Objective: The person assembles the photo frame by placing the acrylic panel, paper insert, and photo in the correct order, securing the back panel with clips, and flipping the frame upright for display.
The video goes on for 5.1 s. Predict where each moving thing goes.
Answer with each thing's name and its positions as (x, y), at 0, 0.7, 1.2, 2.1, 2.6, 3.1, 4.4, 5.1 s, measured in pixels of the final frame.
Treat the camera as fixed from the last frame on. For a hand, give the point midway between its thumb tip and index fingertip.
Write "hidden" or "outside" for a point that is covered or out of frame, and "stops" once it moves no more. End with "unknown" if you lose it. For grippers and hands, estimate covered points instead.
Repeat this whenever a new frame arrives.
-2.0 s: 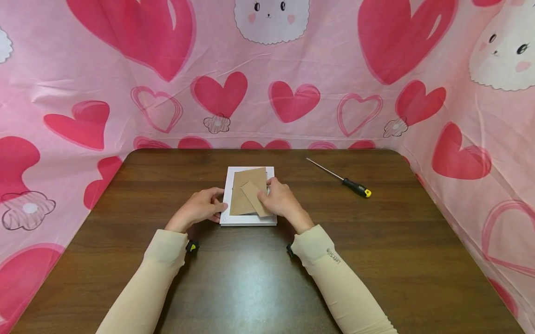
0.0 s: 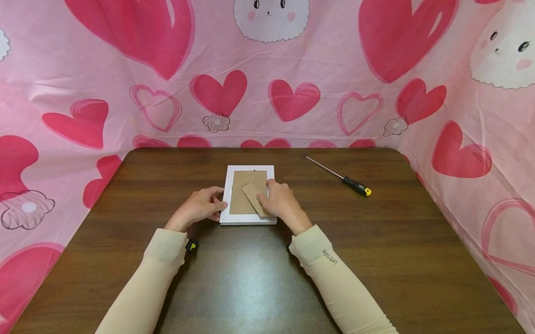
screwdriver with black and yellow handle: (341, 177) (341, 177) (341, 177) (341, 177) (341, 177) (339, 176) (317, 173) (295, 180)
right hand: (262, 190) (259, 190) (259, 189) (261, 191) (263, 191) (330, 172) (318, 176) (300, 185)

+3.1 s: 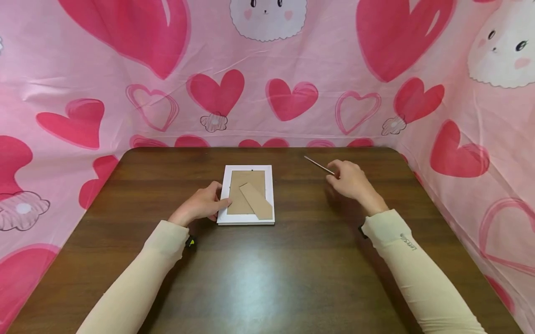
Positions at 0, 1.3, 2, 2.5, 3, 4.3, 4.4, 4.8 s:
screwdriver with black and yellow handle: (337, 175) (314, 173) (293, 179) (292, 179) (292, 179) (290, 179) (290, 179) (289, 184)
right hand: (328, 172) (316, 176) (298, 185) (298, 186) (296, 182) unknown

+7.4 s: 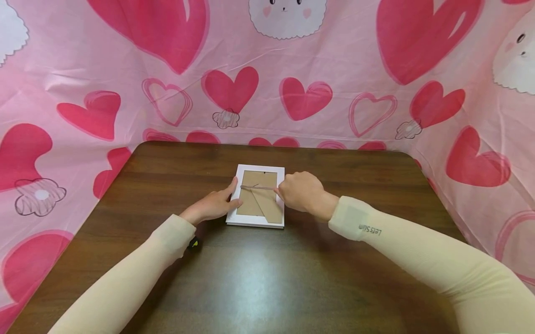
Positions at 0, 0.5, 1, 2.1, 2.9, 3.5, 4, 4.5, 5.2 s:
screwdriver with black and yellow handle: (278, 189) (278, 191) (279, 192) (279, 199) (295, 192) (308, 211) (306, 213) stops
right hand: (284, 194) (285, 196) (285, 197) (287, 207) (302, 199) (317, 216) (316, 217) stops

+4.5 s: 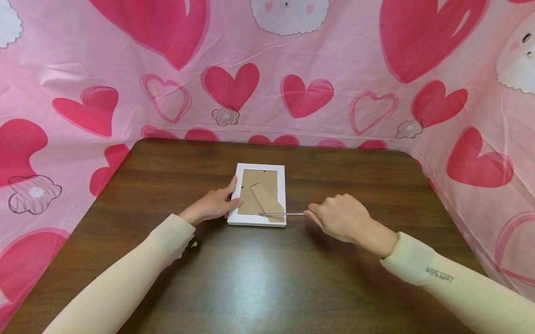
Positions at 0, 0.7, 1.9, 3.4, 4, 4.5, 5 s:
screwdriver with black and yellow handle: (306, 213) (306, 216) (303, 213) (321, 184) (323, 190) (321, 191) (318, 188)
right hand: (317, 217) (315, 221) (314, 220) (326, 190) (331, 198) (328, 198) (329, 192)

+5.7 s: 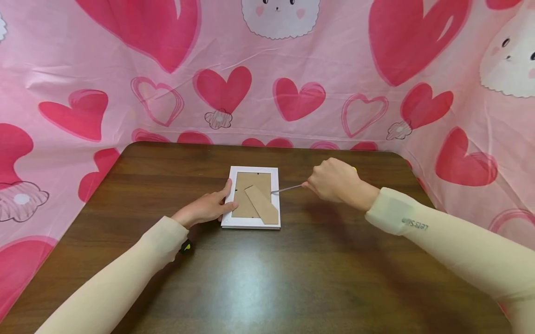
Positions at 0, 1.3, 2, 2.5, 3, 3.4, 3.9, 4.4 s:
screwdriver with black and yellow handle: (307, 184) (290, 181) (276, 180) (268, 180) (279, 177) (311, 175) (344, 170) (365, 184)
right hand: (317, 186) (301, 172) (284, 167) (267, 169) (287, 164) (320, 179) (347, 174) (368, 188)

